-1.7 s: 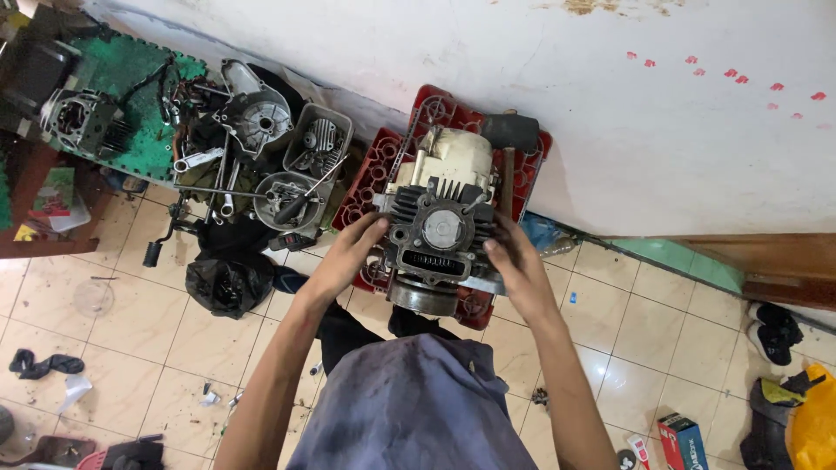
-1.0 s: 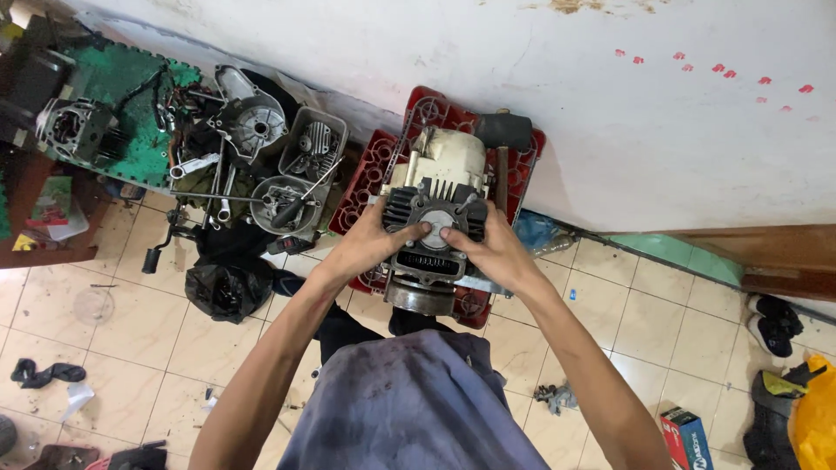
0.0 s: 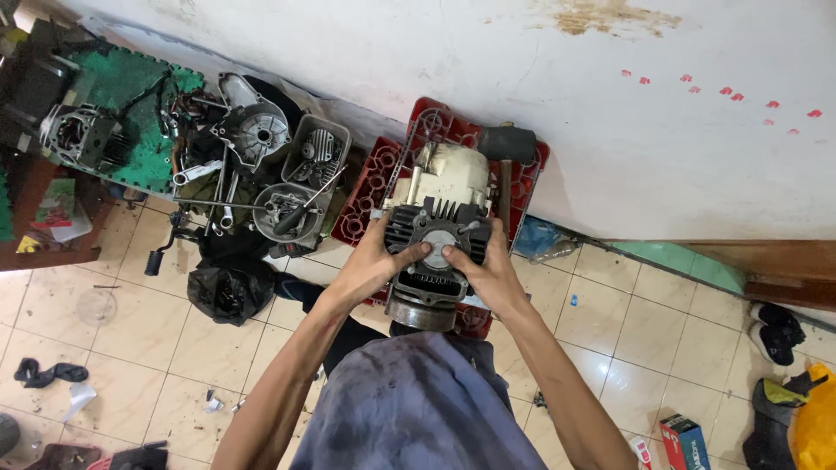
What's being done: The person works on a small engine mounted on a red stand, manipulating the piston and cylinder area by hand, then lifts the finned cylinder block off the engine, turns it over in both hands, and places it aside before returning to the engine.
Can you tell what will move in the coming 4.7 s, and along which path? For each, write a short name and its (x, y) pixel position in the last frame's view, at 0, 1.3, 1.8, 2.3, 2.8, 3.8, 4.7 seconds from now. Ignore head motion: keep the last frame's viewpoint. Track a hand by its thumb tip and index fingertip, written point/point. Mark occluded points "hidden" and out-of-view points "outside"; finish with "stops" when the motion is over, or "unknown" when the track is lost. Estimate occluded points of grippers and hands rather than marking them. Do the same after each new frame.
left hand: (429, 247)/(415, 217) (431, 248)/(410, 232) (429, 246)/(409, 226) (425, 243)/(399, 230) (425, 243)/(394, 232) (409, 215)/(401, 228) (410, 271)/(390, 197)
right hand: (442, 250)/(481, 215) (457, 245)/(461, 233) (484, 236)/(499, 225) (505, 215)/(515, 205) (446, 247)/(471, 227) (450, 242)/(471, 217) (470, 271)/(480, 205)

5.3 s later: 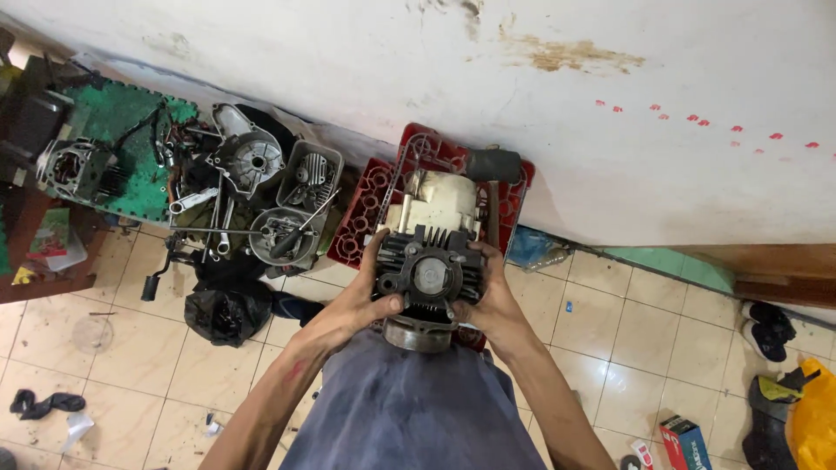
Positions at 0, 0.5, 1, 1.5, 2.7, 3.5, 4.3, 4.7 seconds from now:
left hand: (398, 306)/(383, 229) (389, 309)/(384, 228) (410, 316)/(385, 231) (404, 311)/(386, 237) (416, 284)/(399, 236) stops
right hand: (446, 307)/(469, 243) (459, 314)/(471, 243) (453, 323)/(471, 243) (454, 314)/(474, 246) (457, 276)/(469, 244) (475, 247)/(467, 236) (456, 266)/(463, 242) (440, 276)/(463, 238)

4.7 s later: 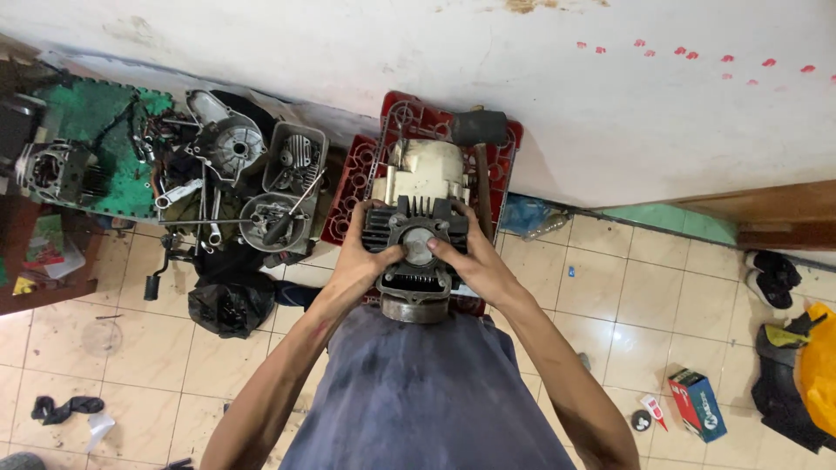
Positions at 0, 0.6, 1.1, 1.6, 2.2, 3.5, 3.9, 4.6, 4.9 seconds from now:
left hand: (403, 249)/(384, 205) (400, 240)/(383, 206) (387, 226)/(383, 208) (388, 215)/(383, 202) (385, 224)/(384, 207) (378, 280)/(373, 194) (389, 286)/(375, 195) (393, 275)/(371, 192) (396, 277)/(372, 193)
right hand: (427, 241)/(451, 202) (440, 234)/(453, 197) (455, 212)/(457, 199) (433, 202)/(437, 206) (431, 203)/(435, 208) (445, 279)/(457, 201) (443, 279)/(462, 202) (474, 237)/(460, 202) (478, 231)/(462, 201)

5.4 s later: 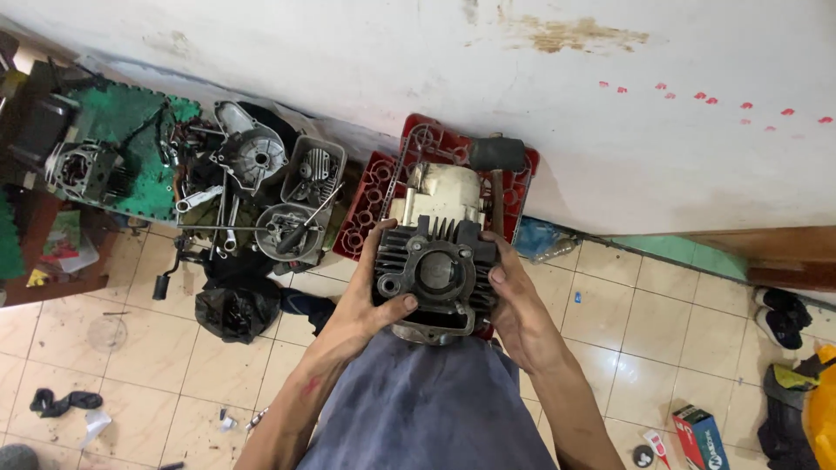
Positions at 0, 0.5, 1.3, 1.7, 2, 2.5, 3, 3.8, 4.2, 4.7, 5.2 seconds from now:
black finned cylinder block: (435, 272) (438, 277) (424, 291) (350, 232) (323, 278) (457, 369) (409, 358) (387, 340) (346, 359) (310, 375) (334, 319)
left hand: (413, 306)/(392, 222) (417, 304)/(392, 209) (392, 286)/(343, 172) (269, 268)/(309, 194) (286, 300)/(253, 244) (384, 429)/(342, 285) (306, 354)/(340, 291) (264, 372)/(291, 312) (236, 354)/(264, 282) (212, 363)/(262, 303) (206, 334)/(227, 293)
right hand: (496, 271)/(480, 233) (511, 298)/(500, 231) (601, 443)/(556, 197) (499, 429)/(491, 237) (431, 431)/(427, 293) (536, 431)/(443, 291) (431, 421)/(484, 306) (467, 333)/(451, 276) (381, 383)/(398, 263) (330, 411)/(368, 273) (420, 292)/(399, 265)

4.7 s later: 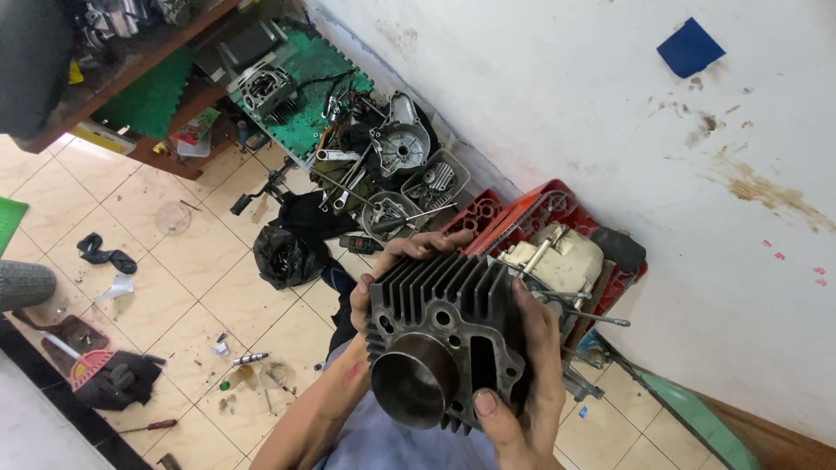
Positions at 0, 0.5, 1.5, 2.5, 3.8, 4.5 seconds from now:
black finned cylinder block: (444, 339) (363, 220) (225, 202) (185, 177) (255, 86) (190, 1)
left hand: (363, 284)/(422, 258) (387, 258)/(407, 235) (331, 327)/(357, 241) (309, 248)/(354, 232) (330, 167)/(354, 161) (315, 124)/(336, 128)
right hand: (479, 379)/(523, 283) (525, 322)/(504, 289) (486, 259)/(400, 272) (393, 291)/(424, 234) (345, 143)/(365, 141) (316, 83)/(338, 69)

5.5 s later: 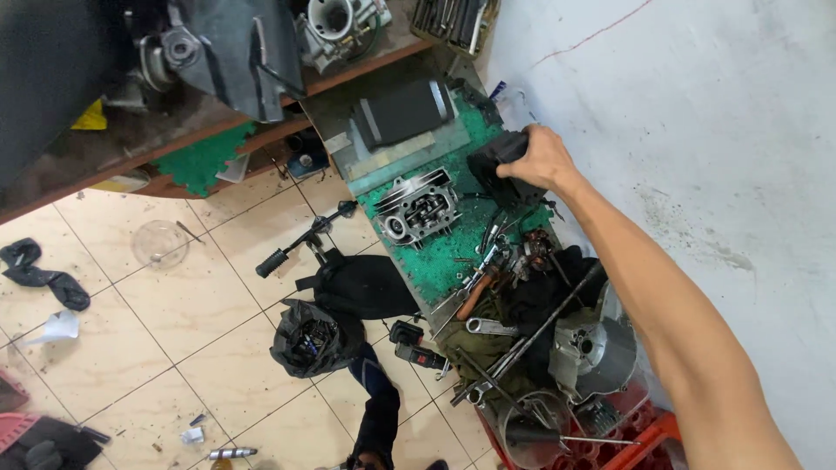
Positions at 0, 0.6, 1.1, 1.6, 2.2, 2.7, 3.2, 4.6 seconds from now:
black finned cylinder block: (507, 170) (567, 139) outside stops
left hand: (319, 448)/(323, 432) (482, 208)/(476, 188) (473, 229)/(471, 206) (489, 376)/(489, 363) outside outside outside outside
right hand: (502, 172)/(526, 145) (503, 168)/(532, 113) (542, 215)/(575, 188) outside outside outside outside outside

